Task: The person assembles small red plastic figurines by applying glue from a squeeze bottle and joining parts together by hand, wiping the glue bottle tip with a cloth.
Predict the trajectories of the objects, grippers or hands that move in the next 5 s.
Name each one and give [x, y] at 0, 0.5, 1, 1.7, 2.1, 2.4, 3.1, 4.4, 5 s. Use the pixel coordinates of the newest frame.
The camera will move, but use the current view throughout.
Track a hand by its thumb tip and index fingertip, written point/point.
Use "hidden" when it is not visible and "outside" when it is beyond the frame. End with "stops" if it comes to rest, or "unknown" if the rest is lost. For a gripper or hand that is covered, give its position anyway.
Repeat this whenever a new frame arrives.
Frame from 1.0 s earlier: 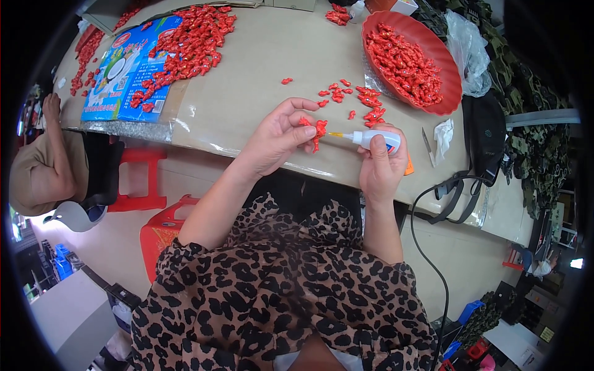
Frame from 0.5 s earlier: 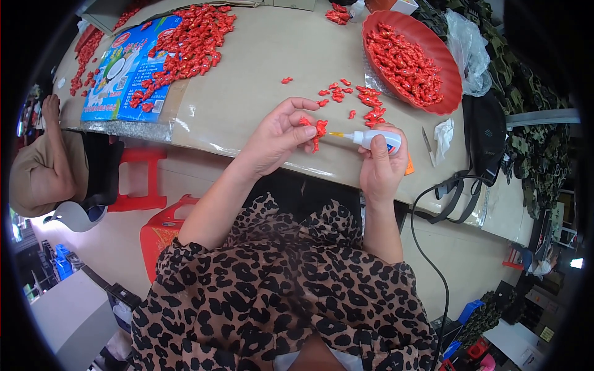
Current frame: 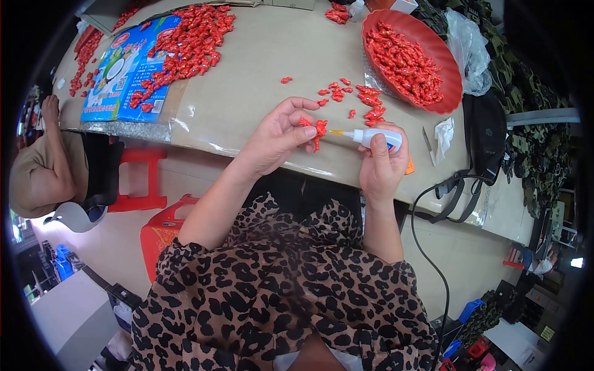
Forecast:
red plastic figurine: [316, 131] [316, 127] [315, 123] [314, 122] [314, 120] [307, 121] [300, 150] [299, 152] [312, 137]
white glue bottle with yellow nozzle: [374, 138] [380, 135] [374, 146] [367, 153] [366, 153] [382, 144] [362, 140] [358, 142] [393, 134]
left hand: [315, 130]/[318, 108] [314, 129]/[317, 107] [314, 126]/[314, 105] [313, 125]/[310, 105] [314, 125]/[310, 105] [305, 113]/[318, 104] [306, 142]/[332, 142] [305, 144]/[333, 142] [309, 123]/[318, 116]
right hand: [380, 137]/[382, 128] [400, 139]/[388, 129] [378, 149]/[380, 139] [358, 154]/[370, 149] [358, 153]/[370, 149] [384, 148]/[387, 136] [363, 142]/[363, 131] [355, 144]/[359, 132] [413, 138]/[394, 115]

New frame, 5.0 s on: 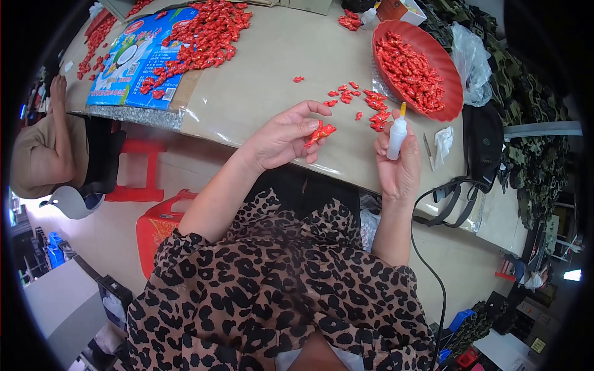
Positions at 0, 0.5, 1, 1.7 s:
white glue bottle with yellow nozzle: [397, 136] [395, 128] [373, 125] [389, 138]
small red plastic part: [358, 116] [358, 116] [358, 115] [371, 122]
left hand: [319, 121]/[327, 115] [315, 118]/[319, 113] [313, 124]/[321, 118] [324, 127]/[332, 129]
right hand: [415, 141]/[399, 119] [410, 127]/[401, 115] [362, 122]/[372, 120] [376, 126]/[374, 123]

